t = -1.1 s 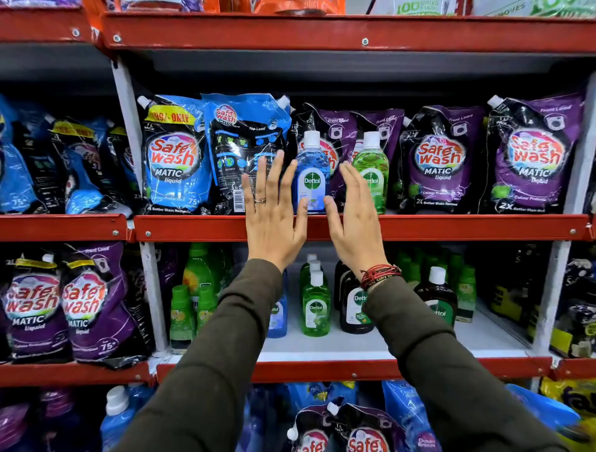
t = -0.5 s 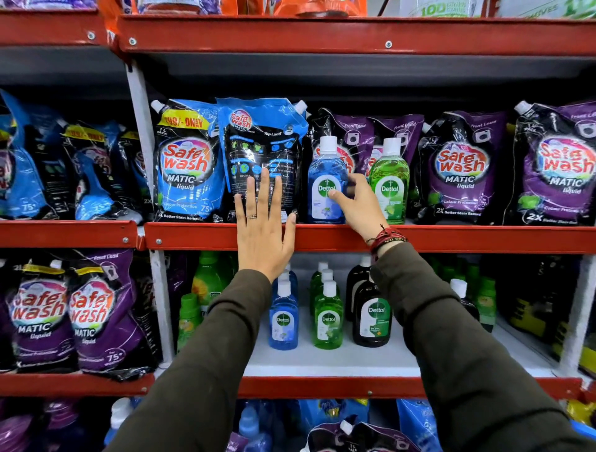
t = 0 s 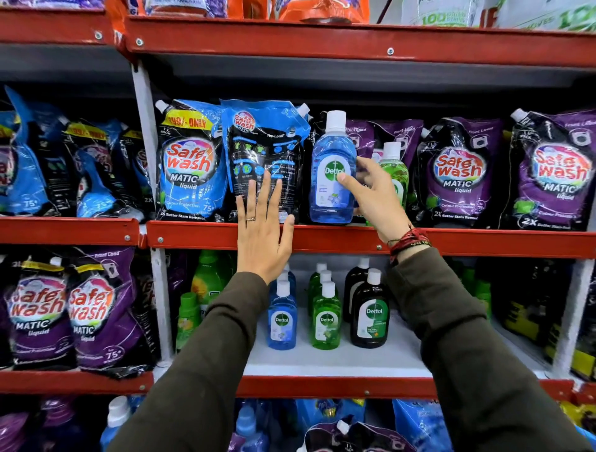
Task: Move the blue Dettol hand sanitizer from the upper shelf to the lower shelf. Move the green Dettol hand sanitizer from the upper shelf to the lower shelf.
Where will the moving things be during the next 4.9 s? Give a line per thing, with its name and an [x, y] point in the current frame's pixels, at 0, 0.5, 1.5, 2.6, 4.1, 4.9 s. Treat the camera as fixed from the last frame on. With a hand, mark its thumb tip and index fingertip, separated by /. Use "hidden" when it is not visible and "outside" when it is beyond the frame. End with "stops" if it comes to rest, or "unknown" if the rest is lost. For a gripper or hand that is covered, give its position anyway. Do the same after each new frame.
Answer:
blue Dettol bottle: [332, 173] [308, 262] [281, 331] hidden hidden [281, 334]
green Dettol bottle: [394, 182] [394, 182] [394, 182] [394, 182] [377, 242] [334, 334]
left hand: [288, 216]/[276, 182] [267, 287]/[262, 254] [257, 369]/[251, 346] [340, 244]/[328, 207] [328, 271]/[322, 237] [324, 395]/[314, 368]
right hand: [337, 171]/[347, 160] [316, 268]/[324, 247] [290, 341]/[299, 324] [387, 223]/[404, 197] [384, 239]/[383, 226] [342, 334]/[346, 319]

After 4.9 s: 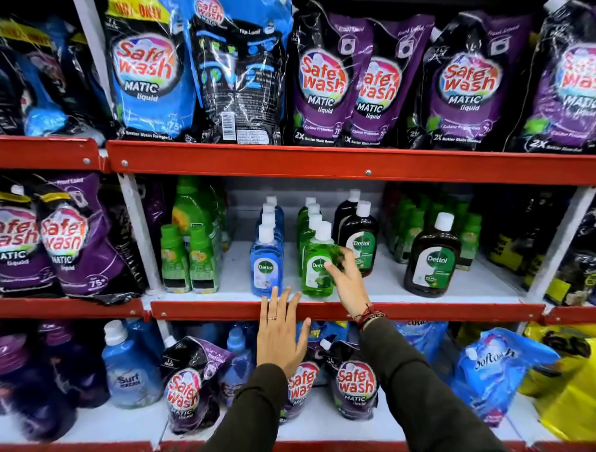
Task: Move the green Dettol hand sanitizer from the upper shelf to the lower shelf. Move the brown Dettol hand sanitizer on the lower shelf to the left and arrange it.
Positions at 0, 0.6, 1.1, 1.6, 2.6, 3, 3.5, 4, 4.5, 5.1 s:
brown Dettol bottle: [433, 258] [433, 258] [438, 255] [433, 259] [367, 259] stops
left hand: [307, 318]/[299, 295] [305, 319]/[298, 297] [304, 320]/[297, 298] [305, 319]/[298, 298] [306, 317]/[299, 297] [369, 280]/[350, 250] [372, 269]/[346, 249] [312, 264]/[295, 247] [311, 263]/[300, 248] [265, 263]/[250, 248]
right hand: [327, 264]/[333, 250] [323, 266]/[327, 251] [420, 248]/[453, 248] [425, 256]/[446, 253] [366, 263]/[374, 250] [388, 255]/[388, 247] [392, 261]/[381, 254] [344, 265]/[338, 252] [334, 268]/[331, 256] [300, 275]/[298, 261]

